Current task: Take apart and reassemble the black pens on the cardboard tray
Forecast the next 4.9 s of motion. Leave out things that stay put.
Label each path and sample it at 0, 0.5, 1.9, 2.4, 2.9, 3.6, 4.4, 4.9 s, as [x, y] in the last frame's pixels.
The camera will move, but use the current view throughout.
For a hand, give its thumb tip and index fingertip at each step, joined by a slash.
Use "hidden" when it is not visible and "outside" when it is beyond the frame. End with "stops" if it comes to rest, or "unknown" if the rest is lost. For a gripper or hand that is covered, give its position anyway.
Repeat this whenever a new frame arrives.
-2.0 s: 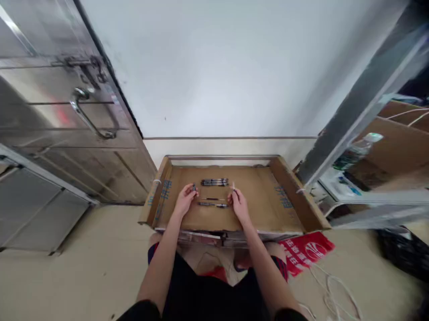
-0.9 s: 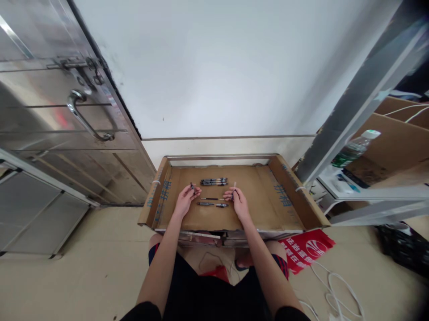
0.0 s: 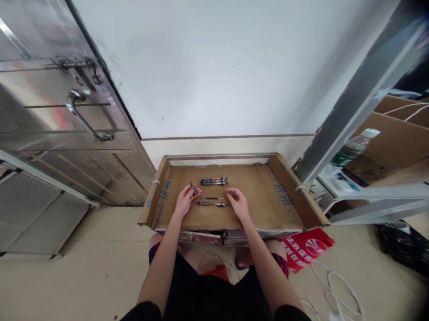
black ink refill: [212, 198] [212, 198] [212, 198] [212, 198] [212, 198] [212, 198] [217, 189] [216, 191]

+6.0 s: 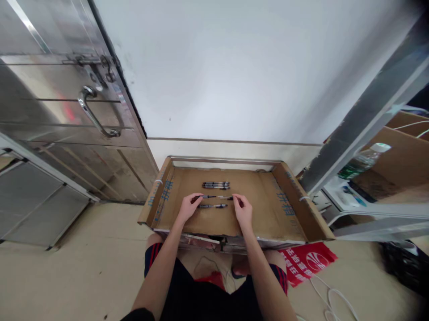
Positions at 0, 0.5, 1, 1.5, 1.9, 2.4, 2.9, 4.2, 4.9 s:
black pen with clear barrel: [230, 198] [230, 199] [230, 199] [222, 198] [215, 200] stops
left hand: [202, 198]/[204, 196] [197, 193]/[199, 195] [198, 195]/[200, 194] [201, 196]/[203, 198] [199, 195]/[200, 204] [202, 199]/[204, 196] stops

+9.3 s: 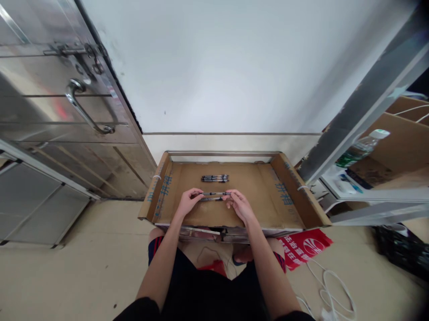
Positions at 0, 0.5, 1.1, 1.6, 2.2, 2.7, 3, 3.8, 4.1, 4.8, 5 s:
left hand: [203, 195]/[203, 194] [201, 194]/[202, 193] [208, 203]/[210, 193] [204, 192]/[205, 185] [203, 189]/[205, 184] [204, 189]/[205, 188] stops
right hand: [232, 194]/[227, 193] [227, 193]/[223, 191] [224, 196]/[220, 194] [231, 188]/[228, 184] [228, 188]/[226, 182] [228, 189]/[226, 186] stops

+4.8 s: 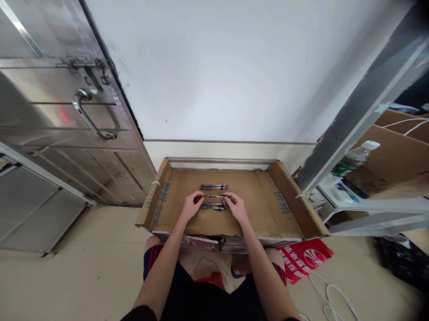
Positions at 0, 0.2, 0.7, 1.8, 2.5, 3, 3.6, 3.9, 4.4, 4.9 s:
black pen with clear barrel: [214, 196] [214, 196] [215, 195] [216, 196] [224, 195] [224, 196] [224, 197] [224, 197] [223, 198] [227, 196]
left hand: [203, 198]/[205, 196] [203, 197]/[204, 197] [201, 195]/[203, 196] [201, 197]/[204, 195] [194, 193]/[195, 190] [197, 198]/[198, 195] [199, 197]/[199, 195] [201, 196]/[202, 192] [197, 193]/[198, 194] [196, 193]/[197, 195]

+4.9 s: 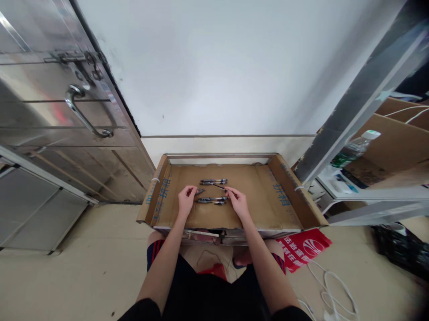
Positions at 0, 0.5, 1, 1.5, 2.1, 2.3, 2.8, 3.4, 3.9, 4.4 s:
black ink refill: [219, 187] [219, 186] [216, 190] [215, 191] [213, 194] [213, 194] [210, 190] stops
left hand: [196, 188]/[197, 190] [198, 190]/[199, 189] [199, 190]/[201, 191] [201, 192]/[202, 192] [204, 194]/[205, 194] [204, 194]/[206, 194] [202, 192]/[204, 193] stops
right hand: [229, 191]/[225, 188] [230, 190]/[226, 189] [228, 191]/[224, 194] [227, 192]/[222, 194] [225, 193]/[221, 196] [225, 194]/[221, 197] [231, 190]/[226, 191] stops

